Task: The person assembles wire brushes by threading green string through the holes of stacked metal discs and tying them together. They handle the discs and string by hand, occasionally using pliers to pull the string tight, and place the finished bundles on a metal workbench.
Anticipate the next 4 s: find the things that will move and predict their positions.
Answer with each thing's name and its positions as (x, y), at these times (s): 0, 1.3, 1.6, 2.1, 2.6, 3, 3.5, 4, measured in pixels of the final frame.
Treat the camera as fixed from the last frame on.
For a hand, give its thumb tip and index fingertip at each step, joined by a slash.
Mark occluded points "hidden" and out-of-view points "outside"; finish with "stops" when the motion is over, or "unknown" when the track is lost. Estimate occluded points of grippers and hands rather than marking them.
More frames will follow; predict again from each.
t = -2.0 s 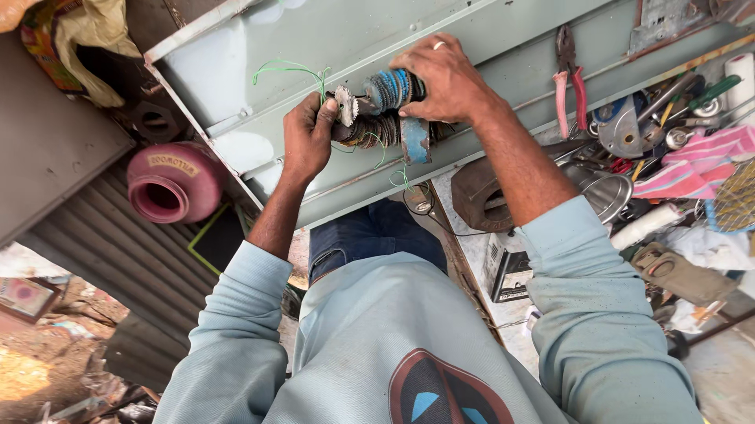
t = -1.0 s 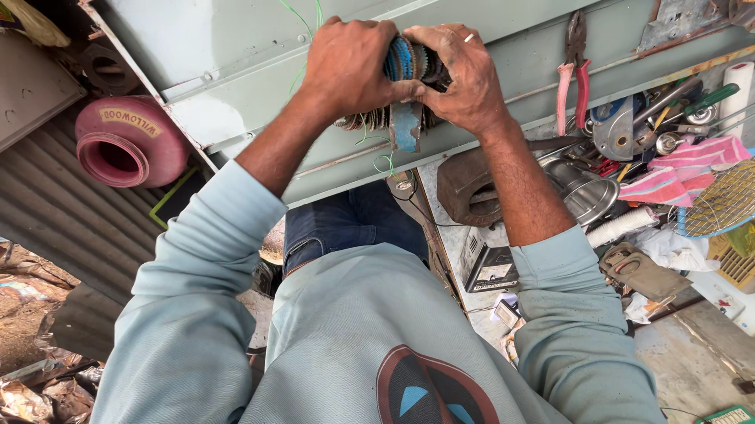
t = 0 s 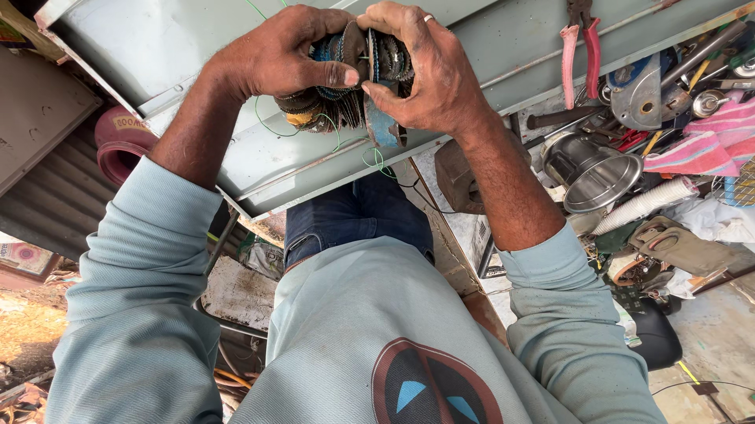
ring of metal discs on green string: (360, 80) (364, 71) (353, 59) (360, 46) (337, 53) (360, 41) (372, 37) (369, 40)
red-handled pliers: (579, 41) (579, 41) (579, 41) (579, 41) (579, 41) (579, 41) outside (587, 7)
white toothed disc: hidden hidden hidden (297, 66) (268, 75) (279, 58) (292, 60) (305, 61)
stack of blue toothed discs: (334, 53) (352, 41) (338, 29) (329, 24) stops
right hand: (366, 90)/(374, 14) (384, 53)/(384, 7) (393, 49)/outside (335, 95)/(335, 68) (296, 102)/(282, 81) (479, 66)/(502, 40) (564, 56)/(616, 25) (585, 57)/(577, 53)

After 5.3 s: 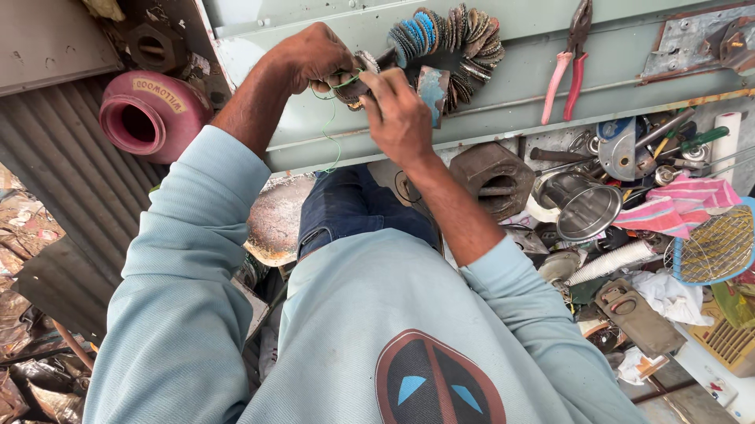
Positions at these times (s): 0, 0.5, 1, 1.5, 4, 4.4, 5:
ring of metal discs on green string: (434, 59) (428, 61) (433, 42) outside hidden (266, 19) (287, 4)
left hand: (348, 64)/(349, 74) (354, 77)/(353, 74) (346, 58)/(349, 59) outside/(332, 14) unknown
right hand: (364, 99)/(364, 79) (381, 95)/(388, 93) (357, 69)/(366, 66) (348, 17)/(355, 7) unknown

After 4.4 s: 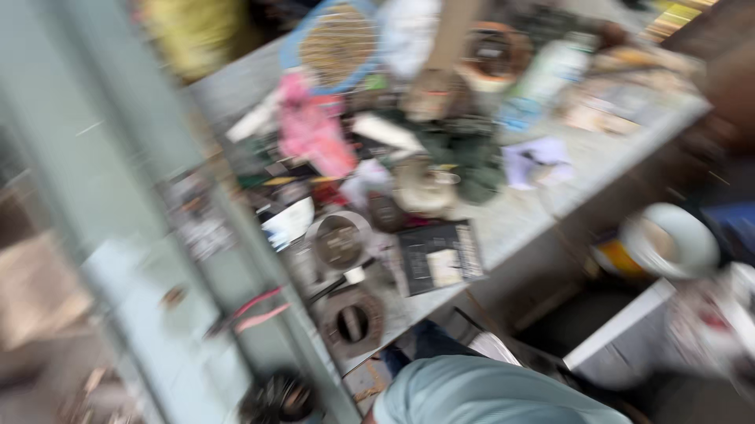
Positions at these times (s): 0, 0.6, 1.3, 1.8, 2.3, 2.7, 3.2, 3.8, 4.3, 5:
ring of metal discs on green string: (277, 398) (265, 384) (273, 374) (267, 369) (269, 363) (273, 362) (267, 369) (252, 369) (251, 367) (256, 364)
left hand: (298, 399)/(305, 401) outside outside/(297, 417) outside/(285, 420) (287, 418)/(293, 414) (291, 416)/(296, 414) (287, 421)/(287, 423) outside (280, 420)/outside (277, 419)/(282, 417)
right hand: outside outside outside/(290, 423) outside/(283, 417) (288, 420)/(287, 411) (290, 418)/(289, 410) outside outside outside (276, 419)/outside

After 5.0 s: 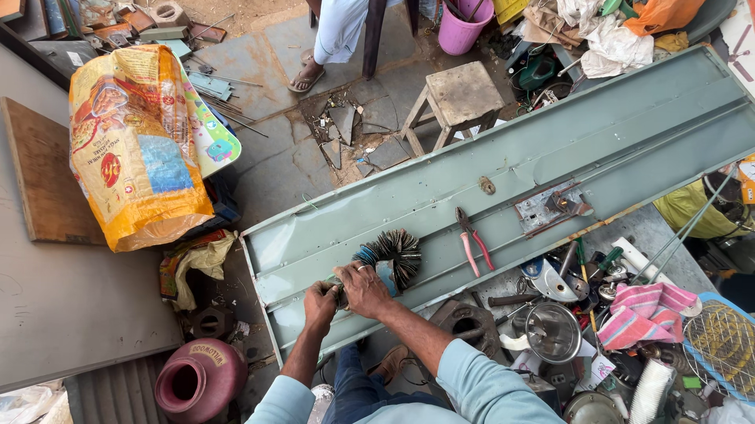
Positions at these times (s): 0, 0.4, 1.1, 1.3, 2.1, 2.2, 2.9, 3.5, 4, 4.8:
white toothed disc: hidden hidden hidden hidden hidden hidden hidden (369, 254) (380, 247) (423, 243)
rusty metal plate: hidden hidden hidden hidden hidden hidden hidden (354, 248) (361, 246) (406, 234)
left hand: (335, 286)/(335, 290) (335, 289)/(336, 291) (337, 291)/(336, 295) (332, 286)/(331, 290) (345, 287)/(345, 282) (344, 284)/(343, 281) (353, 281)/(350, 276) (339, 284)/(337, 280) (341, 264)/(336, 266) (353, 254)/(358, 258)
right hand: (349, 291)/(336, 270) (351, 288)/(332, 280) (352, 290)/(349, 285) (351, 289)/(345, 284) (360, 279)/(354, 275) (359, 281)/(354, 274) (362, 273)/(358, 268) (375, 254)/(375, 250) (385, 245)/(386, 243) (426, 241)/(425, 240)

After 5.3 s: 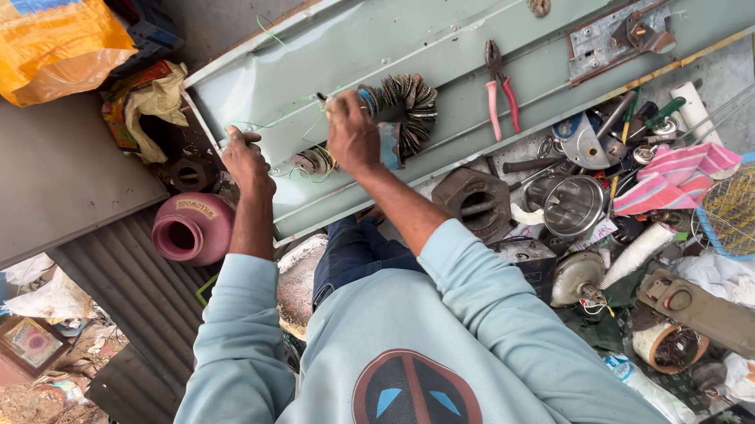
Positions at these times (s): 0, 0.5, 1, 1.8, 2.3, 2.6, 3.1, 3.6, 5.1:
piece of green string: (277, 120) (201, 161) (223, 177) stops
white toothed disc: (379, 103) (321, 115) (321, 115) (306, 100) (296, 90) stops
rusty metal plate: (371, 103) (329, 132) (329, 132) (319, 121) (311, 85) (315, 93) stops
stack of blue toothed discs: (367, 101) (367, 101) (346, 102) (355, 87) (352, 91) (351, 93) (369, 96) (375, 94) (346, 94)
left hand: (227, 131)/(253, 141) (171, 144)/(182, 147) (214, 187)/(179, 145) (300, 117)/(306, 110) (290, 83)/(290, 73) (285, 87)/(282, 84) (371, 129)/(362, 60) (380, 118)/(372, 69) (362, 112)/(355, 68)
right hand: (333, 112)/(333, 104) (362, 145)/(354, 128) (387, 114)/(370, 74) (346, 139)/(328, 107) (336, 132)/(337, 89) (363, 100)/(364, 57) (390, 111)/(383, 73) (390, 107)/(386, 78) (371, 94)/(368, 69)

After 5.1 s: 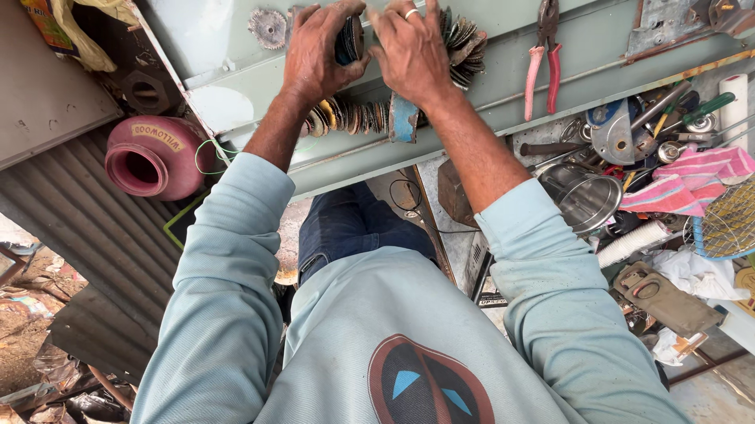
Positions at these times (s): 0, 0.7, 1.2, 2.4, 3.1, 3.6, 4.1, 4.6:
ring of metal discs on green string: (407, 85) (411, 94) (414, 91) (426, 128) (425, 112) (415, 108) (418, 115) (415, 103)
stack of blue toothed discs: (347, 40) (361, 31) (356, 43) (356, 43) (356, 43) (356, 43) (364, 51) (371, 22)
thick brown disc: (356, 39) (374, 26) outside outside outside stops
left hand: (363, 64)/(360, 6) (384, 51)/outside outside outside outside (297, 73)/(262, 39) (360, 20)/(331, 24) (365, 31)/(357, 12)
right hand: (376, 42)/(377, 9) (408, 21)/(411, 30) (441, 18)/(436, 15) (403, 61)/(410, 40) (416, 50)/(421, 40) (419, 44)/(423, 39) (444, 19)/(435, 21) outside

